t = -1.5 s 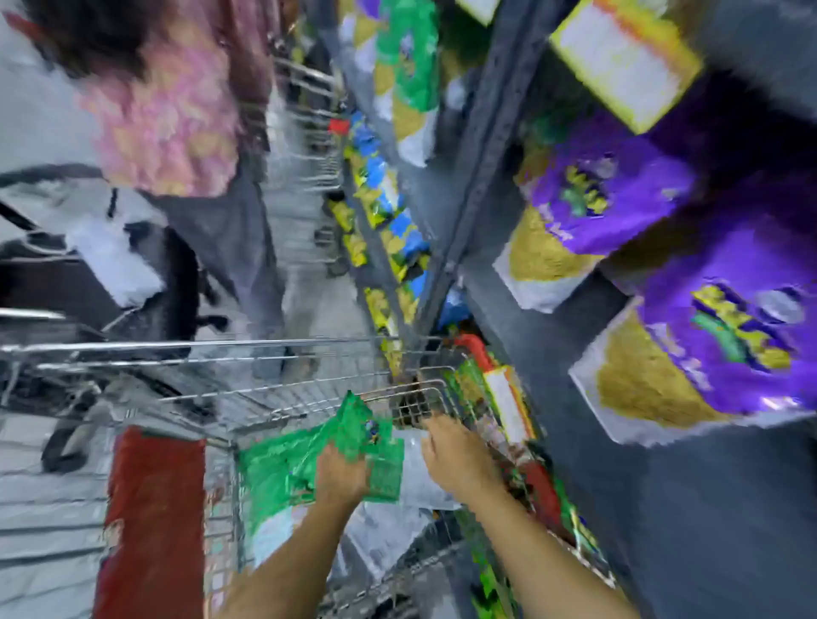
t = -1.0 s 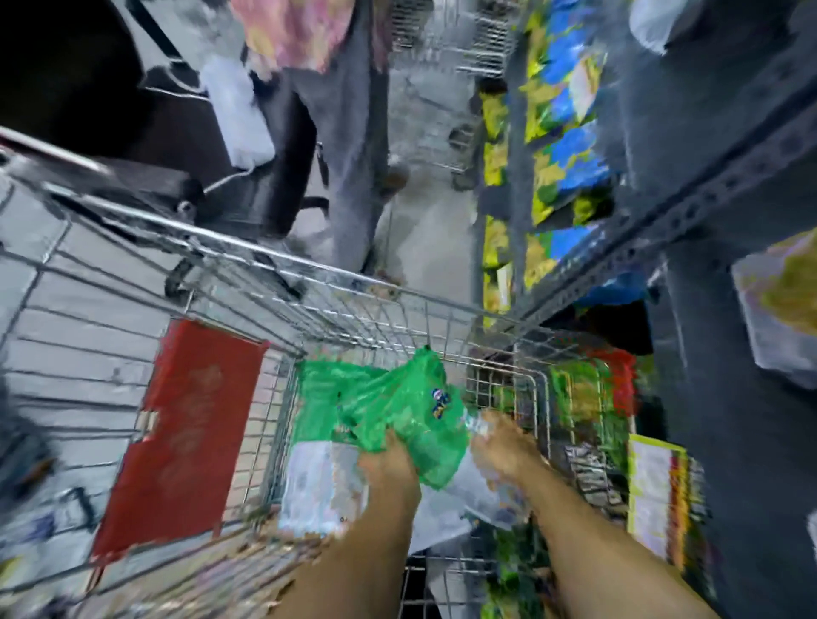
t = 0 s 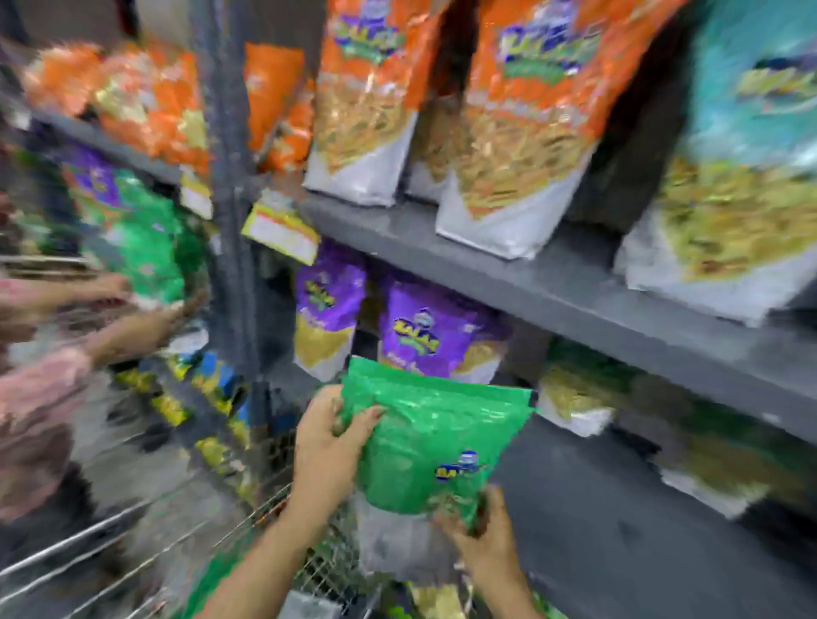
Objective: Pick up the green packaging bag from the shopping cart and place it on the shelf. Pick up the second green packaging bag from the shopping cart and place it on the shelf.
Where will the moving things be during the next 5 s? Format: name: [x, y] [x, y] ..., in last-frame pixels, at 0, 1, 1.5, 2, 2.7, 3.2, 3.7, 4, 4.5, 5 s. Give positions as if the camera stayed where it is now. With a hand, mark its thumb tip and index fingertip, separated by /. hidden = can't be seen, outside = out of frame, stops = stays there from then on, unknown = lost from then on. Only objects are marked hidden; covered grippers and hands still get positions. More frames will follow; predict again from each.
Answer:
green and white Ratlami Sev bag: [421, 466] [573, 409] [570, 421] [555, 419] [561, 398] [579, 405] stops
green and white Ratlami Sev bag: [277, 591] [277, 591] [277, 591] [277, 591] [277, 591] [277, 591] [256, 615] outside [226, 543] [463, 461]
left hand: [381, 409]/[371, 402] [503, 399]/[508, 408] [516, 436]/[510, 424] [555, 446]/[522, 417] [512, 418]/[497, 400] [237, 618]/[230, 601] [255, 617]/outside [247, 609]/outside [226, 547]/[218, 573] [457, 490]/[434, 467]
right hand: [419, 525]/[452, 502] [631, 419]/[587, 418] [594, 445]/[579, 442] [567, 428]/[555, 424] [570, 471]/[571, 451] [343, 528]/[347, 493] [287, 590]/[284, 587] [281, 601]/[289, 596] [271, 545]/[277, 526] [485, 521]/[507, 502]

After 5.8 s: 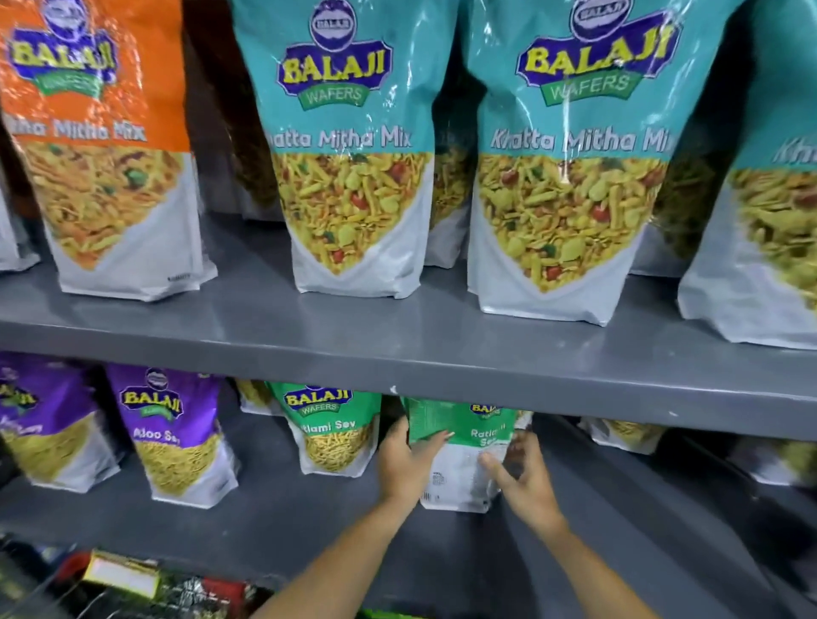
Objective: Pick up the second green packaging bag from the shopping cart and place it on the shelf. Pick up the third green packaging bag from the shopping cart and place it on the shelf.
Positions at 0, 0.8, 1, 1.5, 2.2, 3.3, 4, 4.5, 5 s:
green and white Ratlami Sev bag: [460, 440] [472, 452] [471, 453] [462, 440] [467, 429] stops
green and white Ratlami Sev bag: outside outside outside outside outside outside outside [324, 547] [615, 472]
left hand: [446, 437]/[429, 425] [455, 490]/[433, 461] [512, 507]/[443, 461] [427, 463]/[426, 440] [252, 566]/[265, 547] outside outside [311, 588]/[285, 566] [607, 478]/[595, 464]
right hand: [483, 460]/[499, 443] [514, 433]/[501, 437] [484, 451]/[481, 441] [492, 479]/[493, 456] [439, 532]/[440, 500] outside outside [363, 564]/[375, 526] [655, 465]/[676, 442]

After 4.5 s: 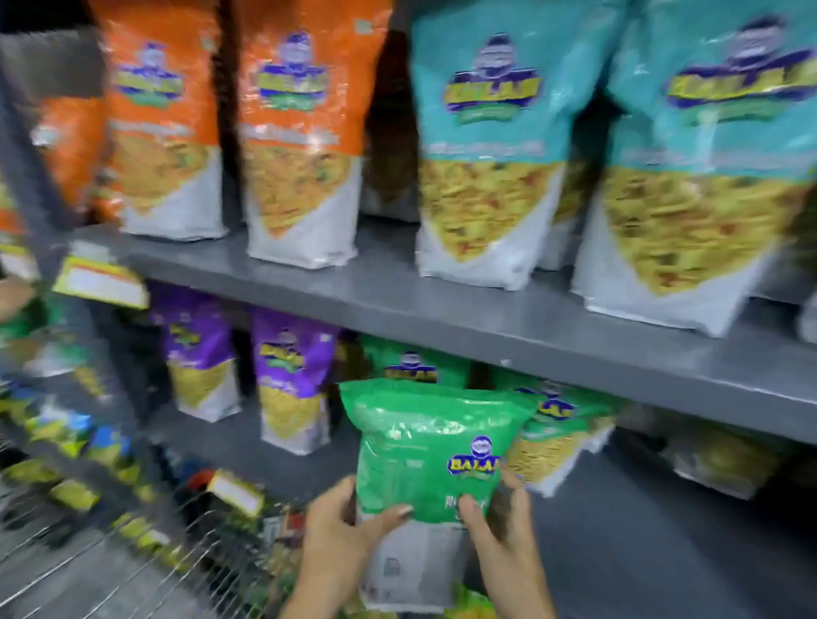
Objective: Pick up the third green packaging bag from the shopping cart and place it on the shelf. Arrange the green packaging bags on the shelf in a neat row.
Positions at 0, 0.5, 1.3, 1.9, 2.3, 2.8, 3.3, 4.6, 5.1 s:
green and white Ratlami Sev bag: [551, 421] [551, 421] [551, 421] [551, 421] [551, 421] [551, 421] [551, 421] [591, 460] [608, 461]
green and white Ratlami Sev bag: [425, 491] [744, 503] [735, 510] [725, 498] [711, 492] [735, 496] [791, 528] [809, 530] [809, 530]
left hand: [422, 514]/[397, 493] [710, 503]/[699, 484] [661, 470]/[652, 475] [684, 507]/[658, 488] [632, 462]/[635, 468] [717, 506]/[689, 483] [776, 538]/[740, 515] [582, 521]/[546, 462] [499, 460]/[494, 453]
right hand: [459, 512]/[474, 483] [773, 501]/[803, 481] [808, 550]/[749, 531] [736, 469]/[695, 481] [761, 533]/[752, 510] [740, 561]/[746, 502] [788, 593]/outside [601, 522]/[609, 494] [629, 556]/[644, 538]

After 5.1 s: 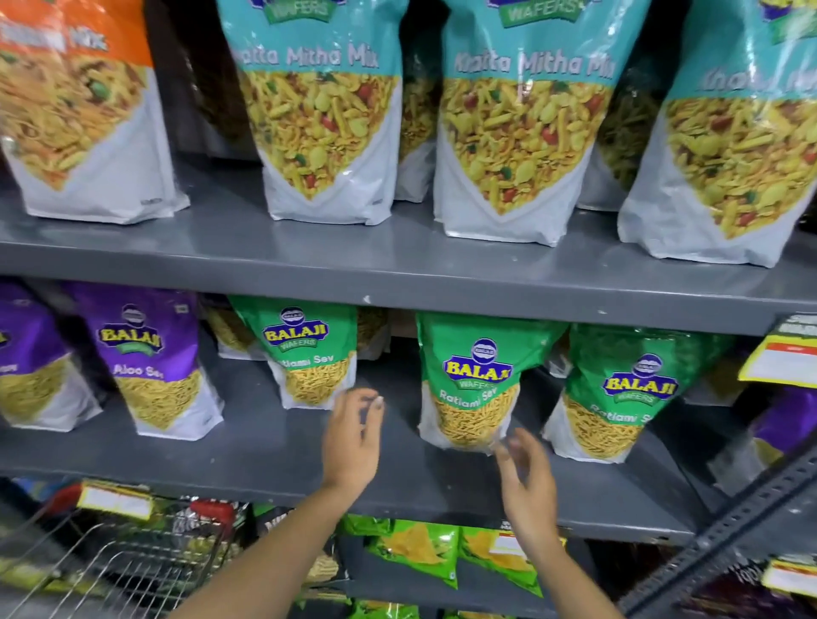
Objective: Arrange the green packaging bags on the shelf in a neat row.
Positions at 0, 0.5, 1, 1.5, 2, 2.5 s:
green and white Ratlami Sev bag: [306, 347] [300, 347] [311, 357] [313, 363] stops
left hand: [379, 400]/[375, 394] [302, 392]/[263, 346] [312, 409]/[292, 367] [318, 420]/[294, 377] [312, 415]/[261, 383] [447, 437]/[419, 374]
right hand: [496, 450]/[507, 432] [321, 375]/[343, 355] [328, 402]/[342, 386] [337, 416]/[348, 395] [358, 436]/[391, 401] [477, 423]/[500, 397]

